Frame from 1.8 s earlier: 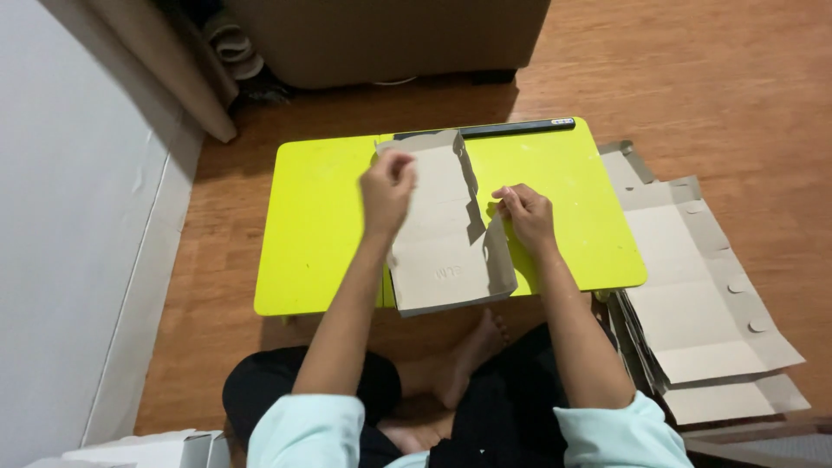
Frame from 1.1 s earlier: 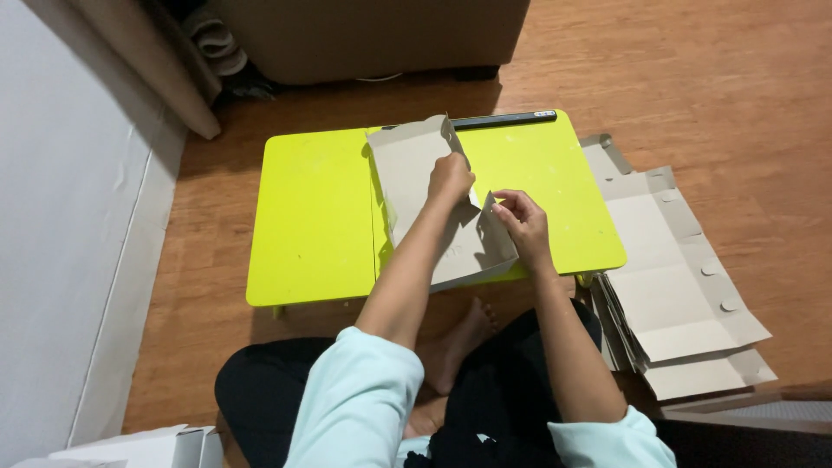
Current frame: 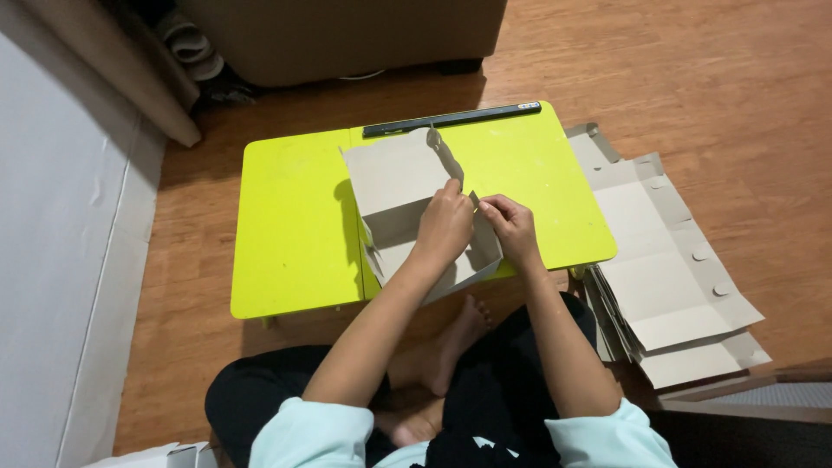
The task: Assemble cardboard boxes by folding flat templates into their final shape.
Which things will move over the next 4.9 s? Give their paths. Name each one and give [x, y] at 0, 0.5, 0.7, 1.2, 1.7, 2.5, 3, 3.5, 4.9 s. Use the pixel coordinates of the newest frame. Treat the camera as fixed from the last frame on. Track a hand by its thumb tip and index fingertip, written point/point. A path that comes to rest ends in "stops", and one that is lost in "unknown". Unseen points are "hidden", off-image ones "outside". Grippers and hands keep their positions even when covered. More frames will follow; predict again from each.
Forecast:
white and gray cardboard box with lid: [419, 211] [435, 178] [425, 186] [420, 196] [408, 191] [421, 181] [423, 195] [417, 197] [407, 189]
left hand: [459, 209]/[463, 212] [489, 205]/[488, 206] [480, 215]/[476, 199] [465, 223]/[467, 213] [467, 217]/[465, 208] [473, 219]/[469, 220] [471, 232]/[469, 231] [468, 223]/[465, 224] [458, 218]/[456, 198]
right hand: [480, 202]/[474, 205] [492, 211]/[486, 216] [485, 214]/[478, 218] [478, 227]/[478, 230] [490, 222]/[489, 210] [480, 232]/[480, 213] [478, 223]/[479, 220] [486, 223]/[478, 224] [471, 203]/[469, 204]

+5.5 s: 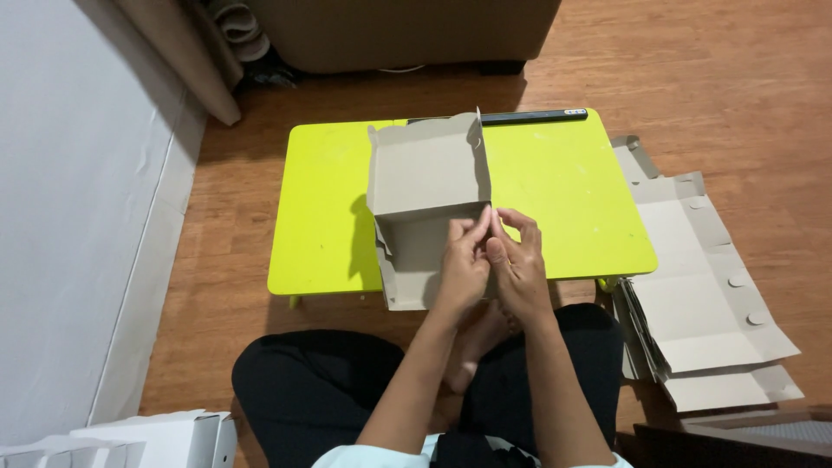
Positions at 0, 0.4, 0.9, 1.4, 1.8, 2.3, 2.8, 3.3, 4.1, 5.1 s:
white and gray cardboard box with lid: [432, 211] [440, 211] [475, 193] [472, 202] [481, 201] [467, 189] [437, 202] [426, 219] stops
left hand: [484, 257]/[491, 208] [489, 260]/[510, 226] [349, 213]/[347, 188] [413, 210]/[414, 202] [406, 222]/[412, 201] [468, 234]/[474, 230] [478, 234]/[482, 231] [475, 256]/[478, 240] [463, 246]/[464, 239] [467, 253]/[464, 249]
right hand: [489, 241]/[490, 210] [501, 235]/[509, 206] [540, 223]/[534, 192] [453, 190]/[454, 186] [432, 245]/[425, 222] [499, 227]/[486, 234] [495, 239]/[503, 222] [478, 250]/[493, 227] [486, 254]/[485, 241] [480, 252]/[479, 251]

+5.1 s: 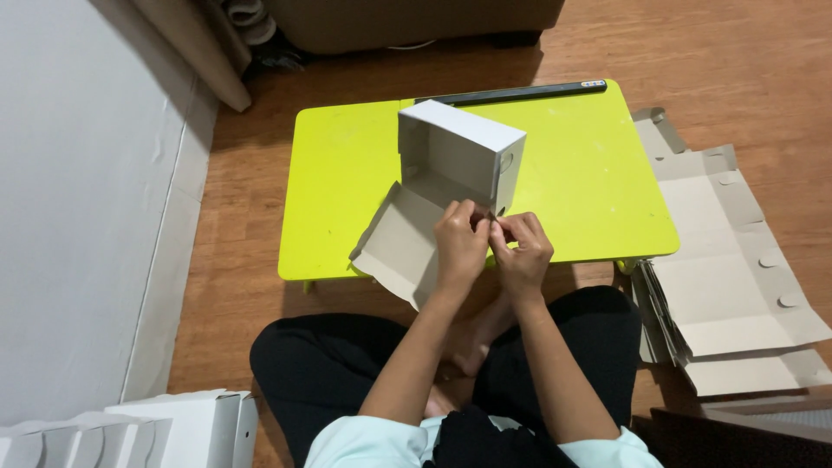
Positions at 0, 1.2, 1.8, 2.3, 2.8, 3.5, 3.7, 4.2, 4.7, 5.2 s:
white and gray cardboard box with lid: [439, 192] [425, 191] [410, 198] [405, 170] [436, 146] [427, 157] [426, 172] [398, 176] [411, 160] [409, 167]
left hand: [482, 224]/[479, 220] [475, 216]/[482, 216] [296, 242]/[292, 228] [303, 186]/[331, 154] [407, 162]/[372, 118] [371, 89]/[342, 56] [458, 104]/[442, 99] [469, 174]/[464, 169] [473, 162]/[470, 151] [473, 169]/[468, 157]
right hand: [496, 223]/[495, 222] [557, 181]/[551, 166] [513, 185]/[508, 191] [499, 218]/[491, 183] [546, 111]/[540, 89] [479, 117]/[487, 74] [467, 132]/[478, 76] [475, 164]/[476, 154] [484, 158]/[483, 148] [475, 163]/[478, 155]

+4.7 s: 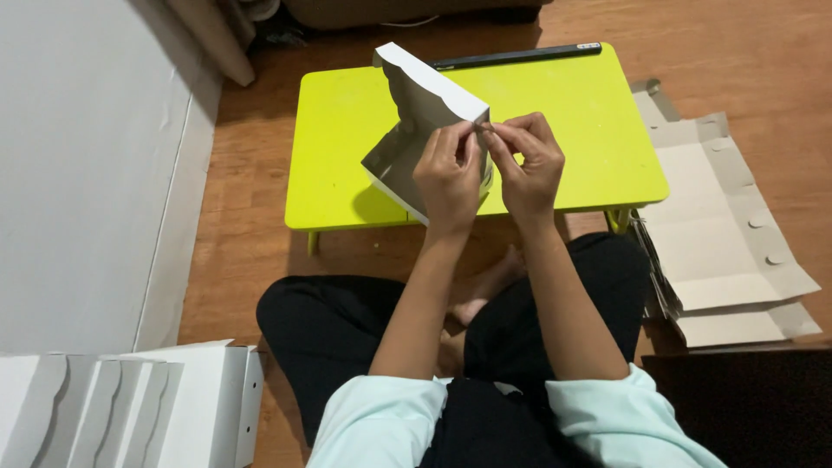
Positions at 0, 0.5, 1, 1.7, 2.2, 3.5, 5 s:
white and gray cardboard box with lid: [419, 134] [416, 141] [423, 163] [444, 181] [447, 159] [481, 164] [500, 146]
left hand: [476, 136]/[473, 126] [476, 144]/[471, 132] [496, 162]/[481, 134] [516, 161]/[510, 154] [516, 187]/[512, 126] [413, 114]/[402, 111] [454, 169]/[442, 161]
right hand: [486, 132]/[485, 122] [478, 138]/[481, 130] [504, 132]/[502, 127] [528, 149]/[529, 147] [531, 168]/[516, 132] [534, 158]/[532, 120] [480, 177]/[480, 179]

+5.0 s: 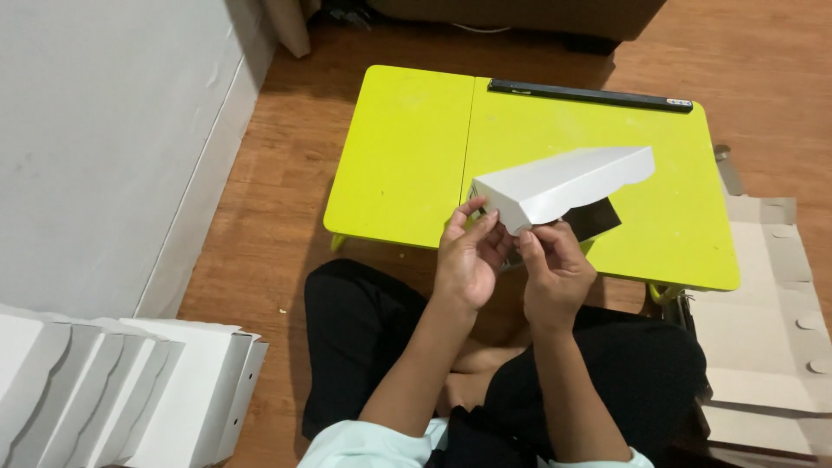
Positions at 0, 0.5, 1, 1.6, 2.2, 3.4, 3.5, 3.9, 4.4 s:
white and gray cardboard box with lid: [553, 202] [558, 206] [566, 218] [567, 213] [572, 207] [572, 205] [573, 206] [576, 200] [577, 194]
left hand: [496, 213]/[483, 199] [497, 221]/[491, 205] [499, 225]/[497, 201] [514, 238]/[500, 213] [513, 230]/[517, 206] [521, 233]/[525, 224] [518, 232]/[522, 222] [522, 233]/[526, 224] [533, 224]/[530, 221]
right hand: [525, 231]/[523, 232] [533, 248]/[535, 248] [534, 256]/[534, 255] [519, 247]/[520, 239] [546, 239]/[537, 241] [536, 236]/[538, 237] [537, 234]/[541, 237] [534, 227]/[539, 231] [542, 223]/[549, 220]

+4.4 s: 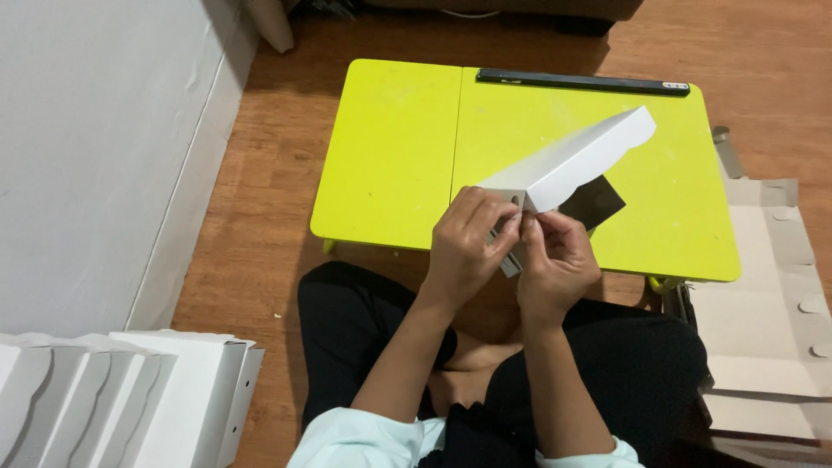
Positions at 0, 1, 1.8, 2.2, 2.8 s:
white and gray cardboard box with lid: [563, 182] [550, 177] [561, 179] [552, 183] [521, 156]
left hand: [519, 215]/[516, 212] [514, 207]/[511, 206] [516, 214]/[524, 205] [478, 179]/[480, 172] [455, 130]/[451, 87]
right hand: [528, 214]/[536, 211] [521, 211]/[522, 211] [525, 209]/[531, 201] [517, 239]/[503, 205] [577, 137]/[583, 108]

